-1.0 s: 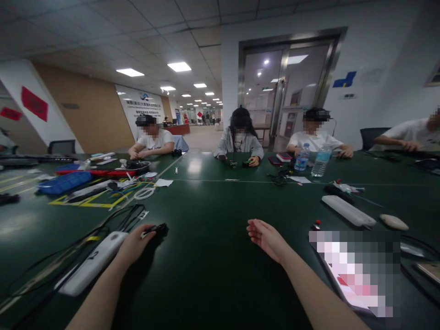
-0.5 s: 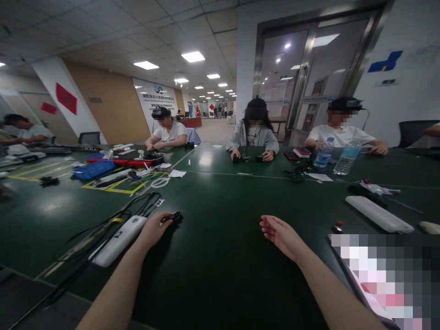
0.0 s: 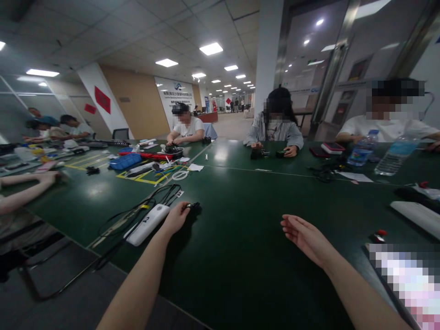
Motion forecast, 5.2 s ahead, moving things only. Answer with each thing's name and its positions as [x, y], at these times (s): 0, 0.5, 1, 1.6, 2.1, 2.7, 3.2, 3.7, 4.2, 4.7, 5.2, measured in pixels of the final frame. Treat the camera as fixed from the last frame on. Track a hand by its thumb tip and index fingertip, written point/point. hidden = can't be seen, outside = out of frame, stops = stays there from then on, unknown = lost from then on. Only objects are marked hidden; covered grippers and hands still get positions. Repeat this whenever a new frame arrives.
left hand: [190, 208]/[191, 206] [194, 210]/[193, 208] [195, 210]/[194, 211] [195, 209]/[194, 209] [194, 209]/[194, 207] [194, 212]/[195, 210] [195, 214]/[197, 211] stops

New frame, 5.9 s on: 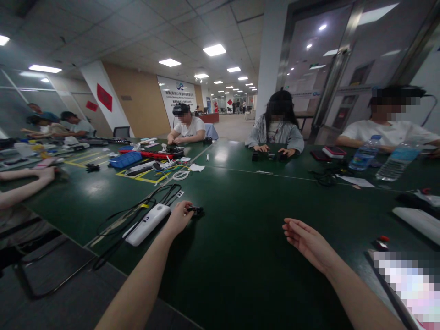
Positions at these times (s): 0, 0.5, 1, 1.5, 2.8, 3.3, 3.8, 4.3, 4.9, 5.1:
small black plastic part: [197, 211] [195, 211] [222, 215] [265, 232] stops
small silver metal nut: hidden hidden hidden hidden [294, 222] [296, 223] [296, 223] [291, 221] [274, 230] [274, 232]
left hand: [193, 211]/[193, 206] [196, 215]/[195, 206] [220, 222]/[223, 211] [264, 240]/[269, 227] [261, 236]/[268, 224] [261, 236]/[269, 224] [262, 236]/[268, 230] [265, 237]/[268, 236] [272, 234]/[273, 228] [275, 236]/[277, 234]
right hand: [291, 223]/[286, 220] [291, 223]/[286, 221] [292, 221]/[288, 220] [300, 218]/[288, 221] [297, 221]/[295, 218] [301, 219]/[299, 219] [302, 220]/[298, 217] [297, 222]/[294, 216] [276, 235]/[271, 228] [277, 236]/[271, 230]

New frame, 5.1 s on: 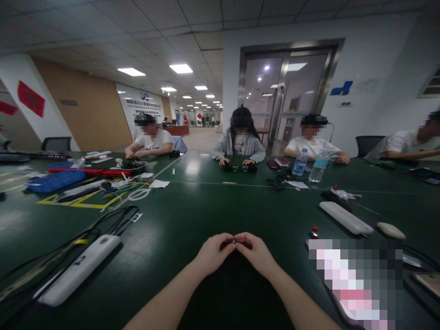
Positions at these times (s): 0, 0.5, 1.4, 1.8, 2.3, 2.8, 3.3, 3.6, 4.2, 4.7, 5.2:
small black plastic part: [228, 243] [223, 241] [157, 235] [155, 232] [155, 232] [156, 232] [158, 233] [157, 233] [167, 238] [167, 235] [163, 234]
left hand: [235, 245]/[238, 243] [218, 241]/[221, 240] [151, 232]/[151, 229] [152, 232]/[154, 232] [154, 230]/[155, 233] [155, 230]/[155, 235] [155, 231]/[154, 237] [157, 232]/[155, 237] [164, 243]/[167, 239] [160, 242]/[163, 239] [159, 240]/[161, 237]
right hand: [237, 245]/[233, 240] [248, 231]/[244, 230] stops

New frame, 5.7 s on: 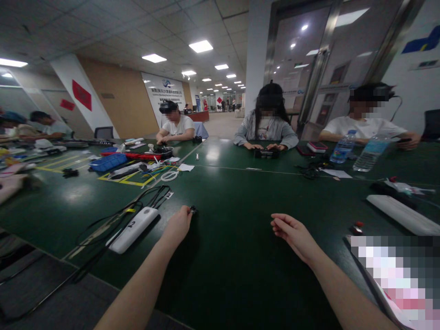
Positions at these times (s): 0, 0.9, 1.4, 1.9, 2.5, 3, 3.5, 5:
left hand: [191, 214]/[190, 213] [189, 215]/[192, 211] [190, 214]/[192, 210] [191, 215]/[191, 213] [192, 216]/[193, 216] [191, 214]/[192, 212] [193, 216]/[192, 215] [200, 213]/[198, 207]

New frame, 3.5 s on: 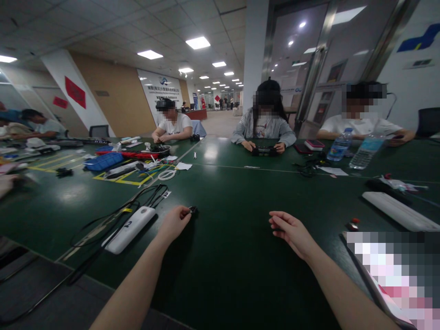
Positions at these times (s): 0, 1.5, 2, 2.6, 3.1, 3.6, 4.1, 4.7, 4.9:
small black plastic part: [193, 212] [199, 208] [257, 225] stops
left hand: [191, 215]/[190, 213] [198, 212]/[196, 206] [254, 231]/[257, 221] [251, 232]/[255, 218] [252, 232]/[255, 219] [253, 232]/[255, 219] [252, 230]/[256, 224] [252, 230]/[256, 225] [253, 229]/[256, 220]
right hand: [274, 217]/[270, 214] [276, 217]/[271, 214] [276, 219]/[271, 214] [264, 232]/[258, 220] [261, 235]/[256, 228] [275, 216]/[273, 209] [277, 213]/[275, 209] stops

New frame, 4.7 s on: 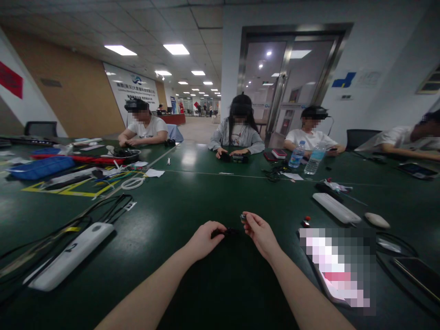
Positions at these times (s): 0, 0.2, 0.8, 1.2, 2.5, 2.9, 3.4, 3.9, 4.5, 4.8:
small black plastic part: [228, 233] [228, 231] [228, 231] [224, 232] [209, 220] [168, 217] [145, 227] [149, 224] [153, 226] [151, 222]
small silver metal nut: [243, 217] [243, 218] [238, 221] [230, 228] hidden hidden hidden hidden hidden hidden
left hand: [222, 236]/[226, 231] [223, 235]/[227, 226] [222, 235]/[225, 231] [224, 239]/[229, 227] [208, 223]/[210, 219] [167, 221]/[168, 216] [144, 218]/[142, 215] [145, 222]/[144, 219] [152, 227]/[154, 221] [147, 225]/[152, 221]
right hand: [248, 216]/[243, 213] [247, 217]/[243, 213] [242, 222]/[238, 217] [234, 230]/[230, 225] [241, 223]/[237, 219] stops

